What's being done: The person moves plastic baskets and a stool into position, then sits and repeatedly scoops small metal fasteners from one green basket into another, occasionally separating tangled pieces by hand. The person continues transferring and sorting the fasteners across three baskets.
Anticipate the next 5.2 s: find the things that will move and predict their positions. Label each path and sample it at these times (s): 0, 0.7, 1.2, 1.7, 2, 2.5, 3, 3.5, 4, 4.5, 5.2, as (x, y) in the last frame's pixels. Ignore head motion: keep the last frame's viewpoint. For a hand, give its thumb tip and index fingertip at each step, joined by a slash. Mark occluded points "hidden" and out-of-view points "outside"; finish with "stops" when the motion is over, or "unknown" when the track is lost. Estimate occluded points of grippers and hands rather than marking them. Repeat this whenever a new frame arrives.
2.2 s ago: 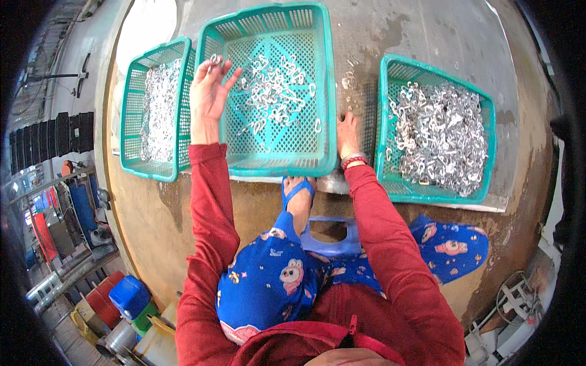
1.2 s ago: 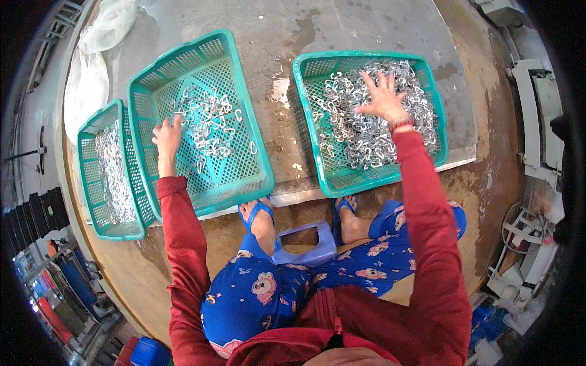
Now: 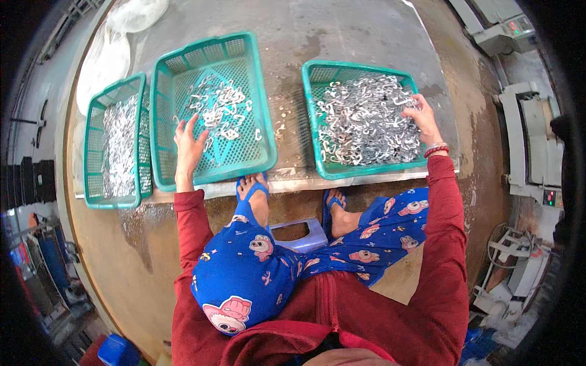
handful of tangled metal hooks: (406, 106) (259, 17) (168, 83) (178, 75) (175, 82) (186, 111) hidden hidden hidden hidden hidden
left hand: (206, 133)/(196, 115) (185, 28)/(239, 17) (156, 70)/(162, 68) (167, 76)/(170, 68) (164, 83)/(171, 74) (191, 106)/(191, 101) (188, 114)/(187, 111) (151, 126)/(151, 119) (209, 127)/(211, 120) (213, 120)/(213, 111) (217, 135)/(220, 124)
right hand: (403, 114)/(406, 101) outside (208, 27)/(197, 25) (242, 5)/outside (282, 74)/(287, 71) (285, 70)/(286, 68) (242, 110)/(237, 95) (328, 137)/(320, 129) (324, 158)/(317, 153) (369, 138)/(357, 125) (381, 75)/(381, 74)

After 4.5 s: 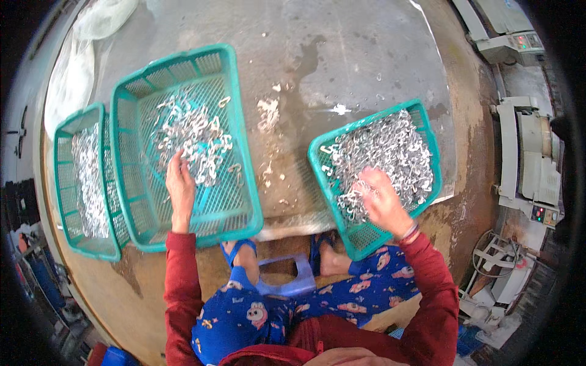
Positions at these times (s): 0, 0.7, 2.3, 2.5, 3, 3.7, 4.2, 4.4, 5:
handful of tangled metal hooks: hidden hidden hidden hidden hidden hidden (394, 181) (421, 183) (323, 35)
left hand: (186, 164)/(186, 153) (193, 190)/(195, 175) (203, 179)/(206, 173) (175, 176)/(175, 163) (199, 138)/(191, 112) (157, 126)/(150, 104) (73, 170)/(60, 127) (89, 161)/(76, 103) (93, 324)/(153, 58)
right hand: (368, 197)/(357, 184) (383, 93)/(383, 92) (305, 158)/(304, 125) (378, 163)/(387, 139) (360, 203)/(374, 180) (355, 193)/(379, 167) (394, 172)/(398, 163) (425, 185)/(429, 173) outside

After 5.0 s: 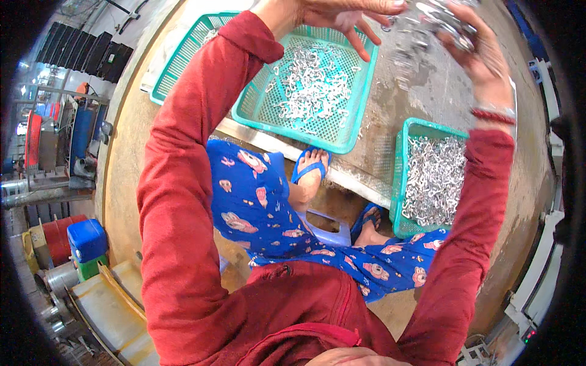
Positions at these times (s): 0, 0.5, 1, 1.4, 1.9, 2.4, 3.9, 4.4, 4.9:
handful of tangled metal hooks: (441, 23) (325, 14) (327, 26) (356, 50) (327, 81) (291, 76) (285, 39) hidden hidden
left hand: outside outside (321, 10)/(327, 1) (300, 24)/(304, 27) (314, 75)/(311, 71) (283, 53)/(290, 52) (298, 49)/(295, 52) (309, 78)/(293, 59) (319, 71)/(320, 72)
right hand: (457, 11)/(447, 6) outside (332, 24)/(333, 26) (369, 36)/(358, 38) (338, 88)/(337, 65) (340, 75)/(341, 71) (343, 62)/(336, 62) (350, 67)/(339, 63) (340, 70)/(341, 72)

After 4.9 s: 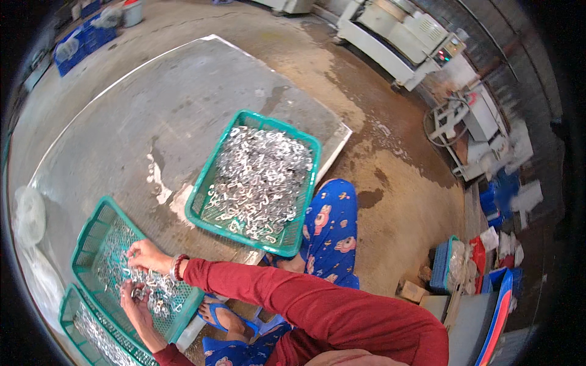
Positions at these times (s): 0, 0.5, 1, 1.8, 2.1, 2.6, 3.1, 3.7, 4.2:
left hand: (127, 283)/(128, 280) (128, 280)/(121, 269) (122, 280)/(123, 272) (130, 283)/(125, 279) (108, 302)/(107, 289) (102, 306)/(101, 284) (163, 291)/(141, 283) (128, 300)/(121, 299) (156, 294)/(146, 292)
right hand: (129, 261)/(132, 259) (127, 267)/(127, 264) (115, 254)/(116, 252) (122, 266)/(121, 270) (120, 261)/(119, 251) (129, 280)/(128, 278) (151, 279)/(145, 276) (140, 282)/(134, 277) (175, 282)/(159, 277)

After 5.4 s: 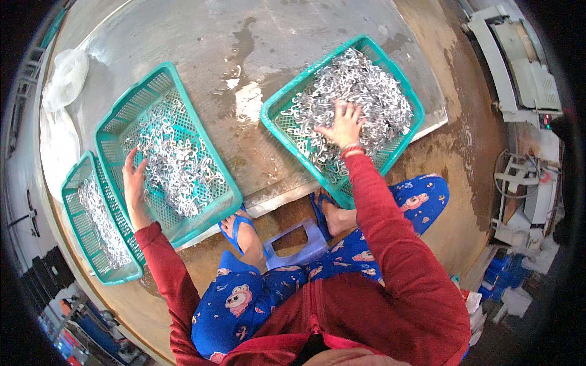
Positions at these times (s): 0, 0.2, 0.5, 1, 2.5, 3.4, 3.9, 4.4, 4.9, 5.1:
handful of tangled metal hooks: hidden hidden hidden hidden (125, 122) (115, 143) (166, 142) (114, 167) (110, 153) (121, 158)
left hand: (144, 160)/(135, 148) (142, 163)/(132, 151) (134, 182)/(122, 169) (189, 212)/(180, 204) (80, 168)/(103, 127) (103, 149)/(108, 142) (177, 154)/(154, 144) (98, 164)/(109, 155) (98, 142)/(99, 138) (131, 151)/(115, 147)
right hand: (319, 129)/(341, 100) (321, 163)/(325, 130) (327, 131)/(329, 98) (330, 148)/(318, 113) (97, 90)/(99, 95) (111, 107)/(117, 115) (175, 153)/(162, 131) (150, 147)/(145, 139) (126, 119)/(129, 122) (151, 143)/(156, 120)

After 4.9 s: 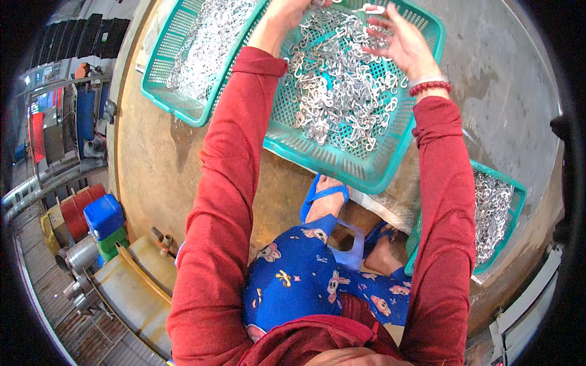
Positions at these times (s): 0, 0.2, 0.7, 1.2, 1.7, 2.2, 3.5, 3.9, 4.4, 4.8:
handful of tangled metal hooks: (320, 5) (321, 21) (320, 57) (359, 41) (309, 23) (332, 29) hidden hidden hidden hidden
left hand: outside (331, 27)/(313, 4) (308, 51)/(303, 46) (338, 37)/(344, 11) (303, 23)/(306, 20) (324, 37)/(324, 15) (300, 30)/(286, 14) (331, 119)/(344, 101) (296, 80)/(299, 55) (275, 116)/(281, 81)
right hand: (385, 10)/(373, 12) (363, 49)/(379, 38) (349, 88)/(361, 74) (393, 38)/(364, 28) (384, 15)/(366, 18) (364, 29)/(358, 21) outside/(367, 16) (368, 58)/(371, 51) (456, 239)/(474, 213) (422, 231)/(431, 202)

